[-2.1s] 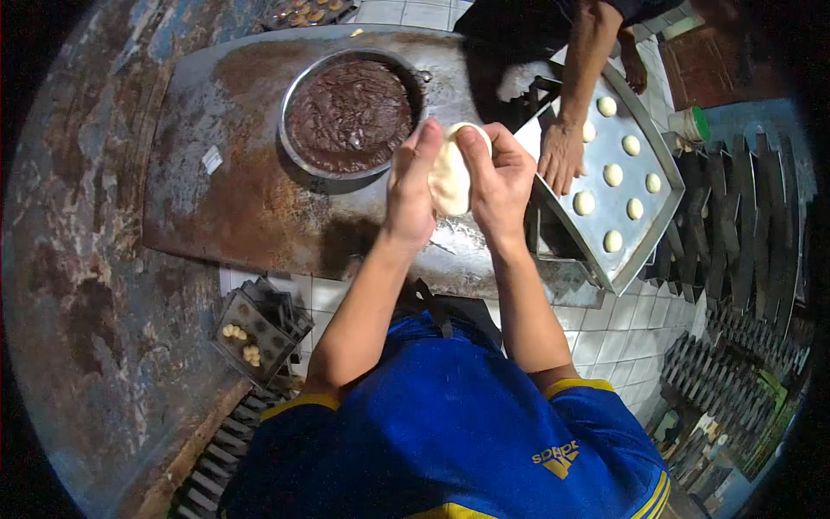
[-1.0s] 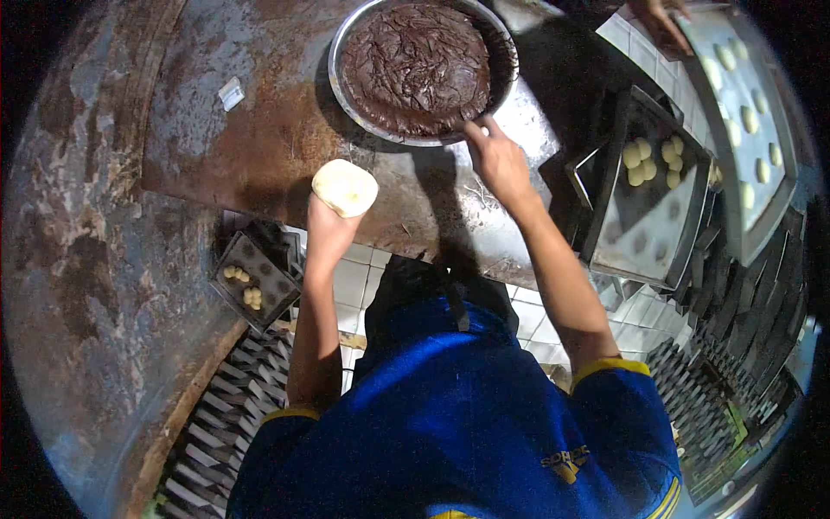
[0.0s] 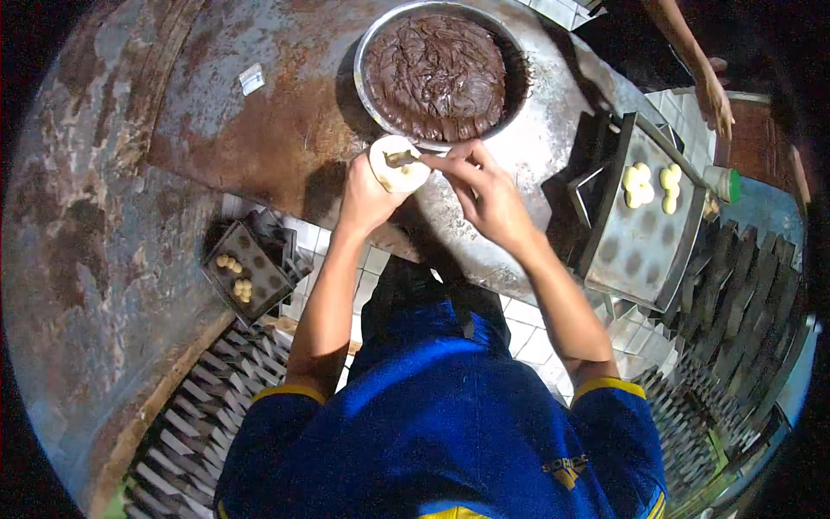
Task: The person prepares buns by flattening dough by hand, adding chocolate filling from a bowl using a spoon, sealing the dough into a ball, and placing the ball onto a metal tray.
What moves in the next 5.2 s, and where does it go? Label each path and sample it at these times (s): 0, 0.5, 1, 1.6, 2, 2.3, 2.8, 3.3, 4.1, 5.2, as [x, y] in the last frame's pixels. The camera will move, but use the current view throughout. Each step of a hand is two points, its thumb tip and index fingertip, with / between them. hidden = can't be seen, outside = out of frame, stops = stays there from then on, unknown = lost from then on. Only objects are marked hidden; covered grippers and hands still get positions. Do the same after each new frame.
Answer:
pale dough piece: [398, 165] [410, 185] [538, 259] [656, 294] [699, 331] [711, 353] [666, 291] [611, 259] [613, 249] [613, 249]
pale dough piece: [669, 205] [669, 205] [669, 205] [669, 205] [669, 205] [669, 205] [669, 205] [669, 205] [667, 199] [611, 234]
metal spoon: [412, 158] [465, 213] hidden hidden hidden [541, 252] [541, 252] [541, 252] hidden hidden
left hand: [425, 175]/[410, 155] [421, 198]/[414, 178] [537, 282]/[542, 240] [651, 283]/[649, 253] [708, 340]/[717, 318] [712, 360]/[738, 329] [658, 290]/[664, 256] [598, 261]/[589, 218] [568, 256]/[559, 229] [598, 176]/[600, 206]
right hand: [456, 184]/[432, 160] [467, 233]/[478, 202] [550, 265]/[546, 242] [661, 280]/[654, 265] [685, 324]/[696, 285] [697, 355]/[695, 322] [665, 309]/[674, 282] [603, 260]/[607, 232] [657, 201]/[667, 205] [629, 187]/[611, 194]

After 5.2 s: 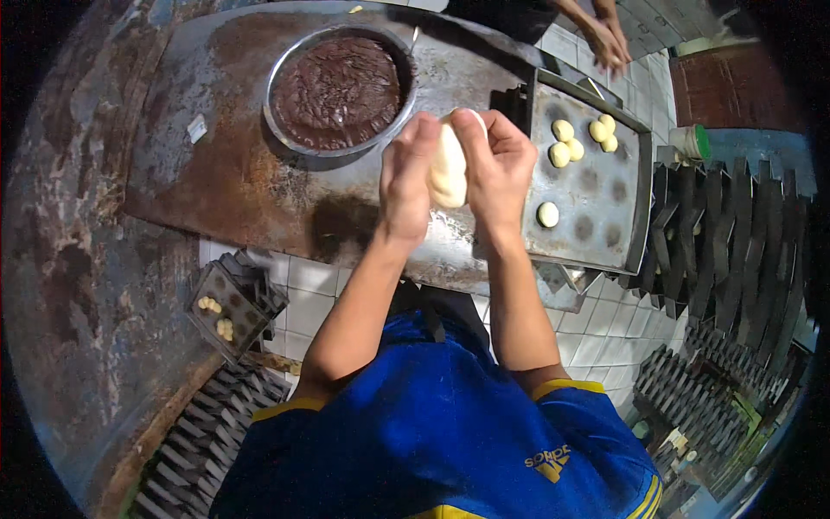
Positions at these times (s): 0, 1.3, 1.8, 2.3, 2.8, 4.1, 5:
pale dough piece: [449, 162] [274, 190] [265, 186] [293, 172] [315, 188] [581, 251] [628, 243]
metal spoon: hidden [401, 111] [394, 115] [308, 168] [407, 221] hidden hidden
left hand: [411, 112]/[435, 142] [289, 201]/[284, 190] [284, 195]/[281, 185] [315, 183]/[306, 169] [330, 199]/[327, 186] [554, 244]/[552, 221] [634, 240]/[634, 208]
right hand: [459, 112]/[450, 129] [414, 115]/[400, 109] [408, 115]/[404, 113] [342, 183]/[302, 163] [413, 232]/[404, 214] [570, 255]/[570, 225] [596, 244]/[591, 209]

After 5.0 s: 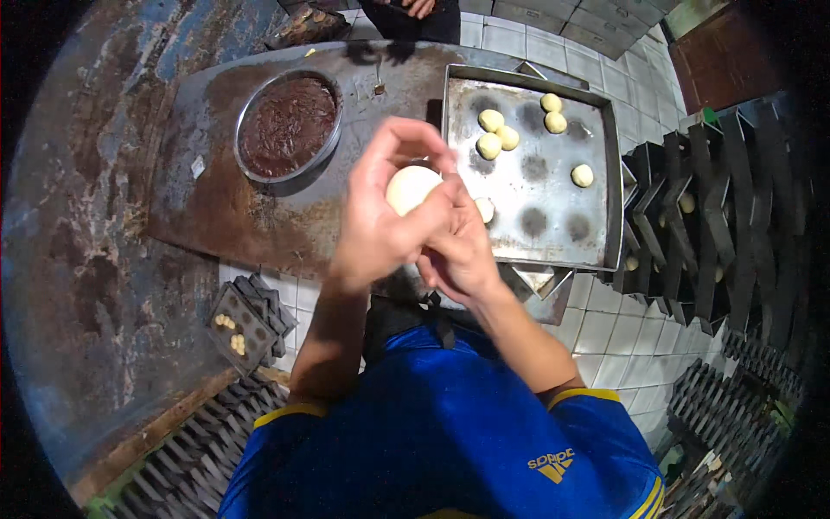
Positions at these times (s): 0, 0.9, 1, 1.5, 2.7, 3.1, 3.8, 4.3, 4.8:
pale dough piece: [414, 191] [502, 232] [521, 234] [541, 229] [538, 222] stops
pale dough piece: [489, 145] [489, 145] [489, 145] [489, 145] [481, 147] [368, 162] [242, 179] [237, 211] [232, 215]
metal spoon: hidden [365, 247] [365, 247] [365, 247] [365, 247] [365, 247] [365, 247] [360, 239] [356, 230]
left hand: [451, 191]/[439, 152] [520, 242]/[510, 193] [533, 245]/[526, 205] [495, 253]/[493, 208] [439, 220]/[434, 206] [339, 129]/[368, 153] [217, 151]/[233, 165] [266, 217]/[261, 187] [244, 220]/[234, 202]
right hand: [429, 211]/[429, 176] [511, 256]/[513, 214] [514, 255]/[519, 217] [530, 236]/[526, 205] [484, 151]/[486, 143] [368, 180]/[371, 156] [249, 139]/[253, 158] [207, 186]/[235, 194] [366, 237]/[363, 225]

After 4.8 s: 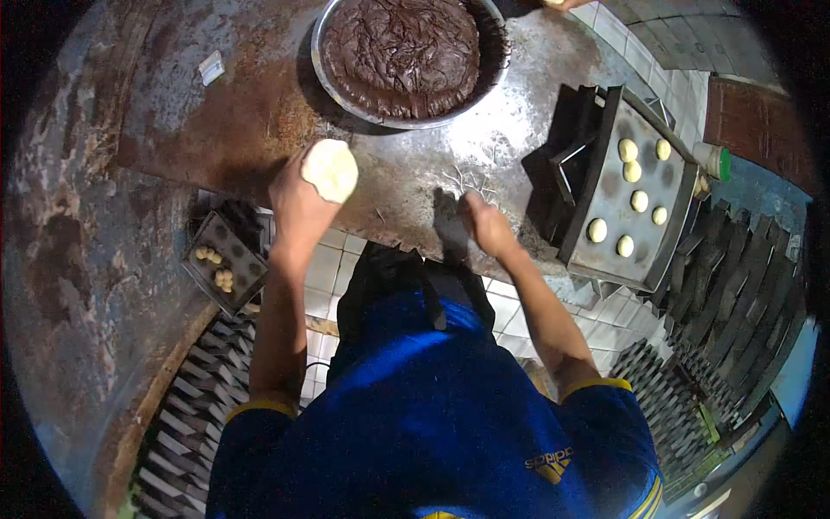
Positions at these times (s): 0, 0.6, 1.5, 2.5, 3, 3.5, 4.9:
pale dough piece: [329, 170] [321, 158] [332, 142] [615, 292] [679, 328] [695, 330] [690, 309]
metal spoon: [460, 199] [443, 93] [388, 146] hidden hidden hidden hidden
left hand: [350, 180]/[335, 148] [333, 169]/[323, 146] [361, 139]/[358, 126] [580, 265]/[578, 236] [636, 287]/[635, 250] [665, 286]/[660, 257] [662, 303]/[674, 274]
right hand: [475, 211]/[471, 195] [461, 103]/[456, 100] [435, 190]/[408, 153] [583, 273]/[590, 240] [644, 308]/[659, 285] [664, 310]/[683, 286] [668, 315]/[681, 291]

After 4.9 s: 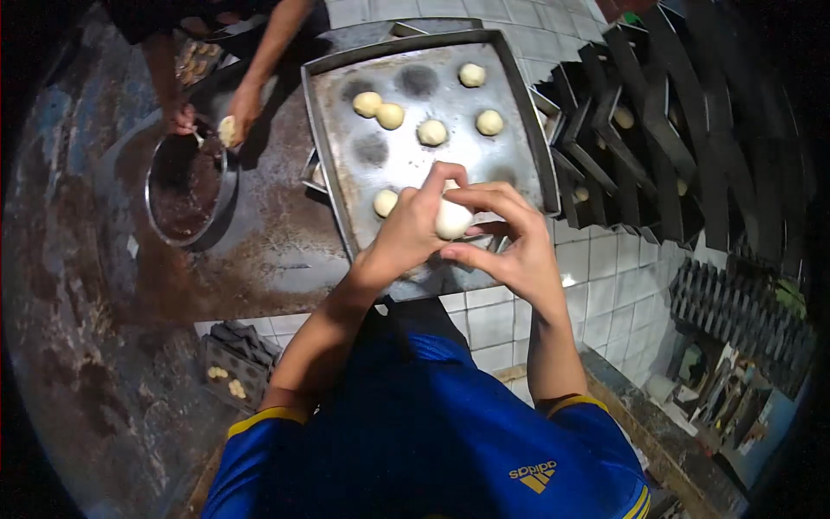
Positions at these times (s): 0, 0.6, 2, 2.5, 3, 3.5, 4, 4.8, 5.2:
pale dough piece: [451, 217] [504, 179] stops
pale dough piece: [389, 115] [389, 115] [311, 193] [217, 187] [169, 229] [166, 252] [197, 276] [169, 295] [173, 284]
metal spoon: hidden hidden hidden hidden hidden hidden [195, 294] [178, 219] [180, 229]
left hand: [482, 233]/[460, 182] [403, 219]/[380, 158] [267, 189]/[290, 181] [167, 233]/[180, 210] [110, 241]/[144, 240] [108, 258]/[125, 251] [186, 286]/[176, 270] [172, 289]/[170, 284] [173, 283]/[164, 275]
right hand: [450, 249]/[458, 199] [491, 186]/[504, 153] [282, 213]/[292, 190] [191, 211]/[201, 192] [137, 259]/[143, 246] [111, 242]/[127, 254] [243, 244]/[256, 239] [219, 199]/[217, 199] [219, 200]/[218, 202]

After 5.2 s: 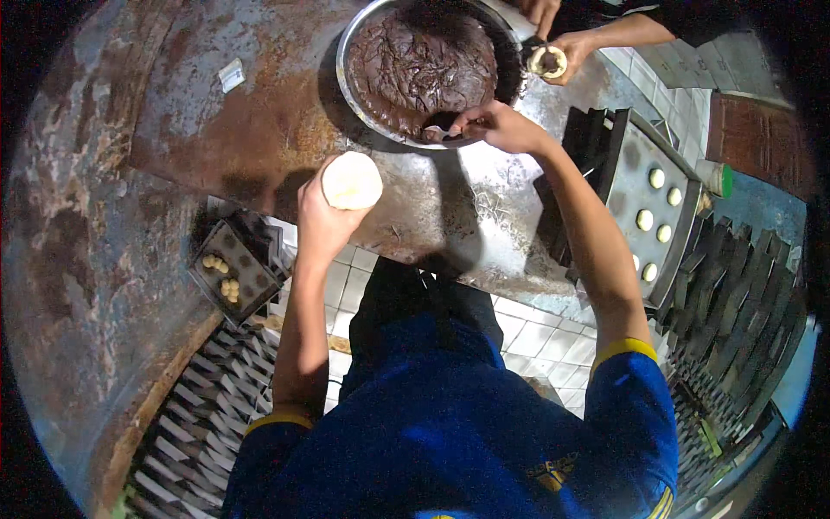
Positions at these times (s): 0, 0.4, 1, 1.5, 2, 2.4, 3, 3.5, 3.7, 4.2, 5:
pale dough piece: [351, 182] [382, 176] [452, 221] [561, 267] [635, 298] [648, 293] [701, 346] [666, 266] [649, 238] [616, 205] [674, 134]
metal spoon: [442, 132] [392, 174] hidden hidden hidden hidden hidden [584, 278] [584, 278] hidden hidden
left hand: [380, 190]/[358, 165] [411, 186]/[385, 153] [456, 242]/[460, 216] [562, 271]/[561, 245] [629, 298]/[628, 265] [656, 291]/[648, 258] [704, 358]/[719, 335] [654, 261]/[669, 231] [631, 237]/[648, 204] [546, 245]/[560, 207] [561, 255]/[563, 232]
right hand: [477, 129]/[466, 126] [444, 195]/[414, 175] [460, 259]/[470, 189] [562, 321]/[598, 249] [649, 310]/[657, 288] [655, 305]/[667, 274] [691, 356]/[692, 316] [663, 281]/[675, 251] [646, 250]/[649, 226] [600, 203]/[611, 175] [630, 309]/[624, 298]

